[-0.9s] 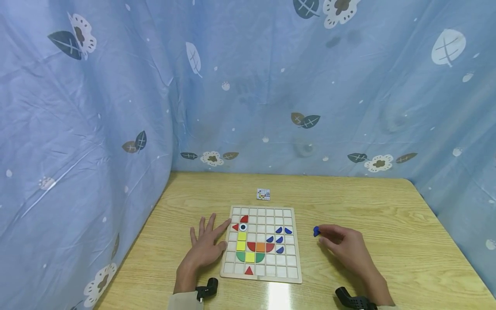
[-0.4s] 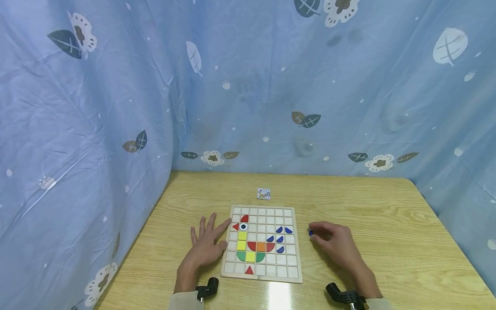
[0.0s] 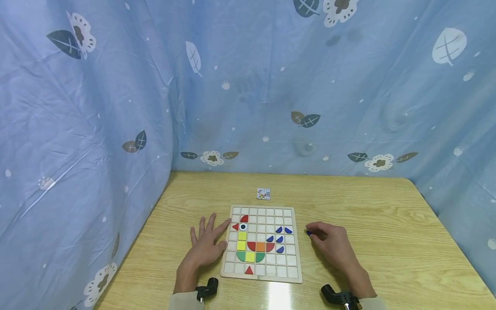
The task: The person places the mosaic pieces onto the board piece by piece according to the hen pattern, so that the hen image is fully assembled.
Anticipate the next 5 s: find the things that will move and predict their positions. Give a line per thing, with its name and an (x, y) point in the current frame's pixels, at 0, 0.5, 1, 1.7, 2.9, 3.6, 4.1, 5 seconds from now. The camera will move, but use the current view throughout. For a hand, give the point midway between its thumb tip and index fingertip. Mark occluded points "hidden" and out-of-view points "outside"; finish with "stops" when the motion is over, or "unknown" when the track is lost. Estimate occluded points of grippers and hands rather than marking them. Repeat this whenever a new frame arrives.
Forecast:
blue semicircle mosaic piece: (308, 232) (296, 235) (289, 237) stops
blue semicircle mosaic piece: (316, 227) (316, 227) (316, 227) (316, 227) (316, 227) (310, 224) (309, 228) (293, 248)
right hand: (310, 233) (298, 236) (289, 239) (294, 240) (321, 232) (311, 224) (312, 228) (294, 249)

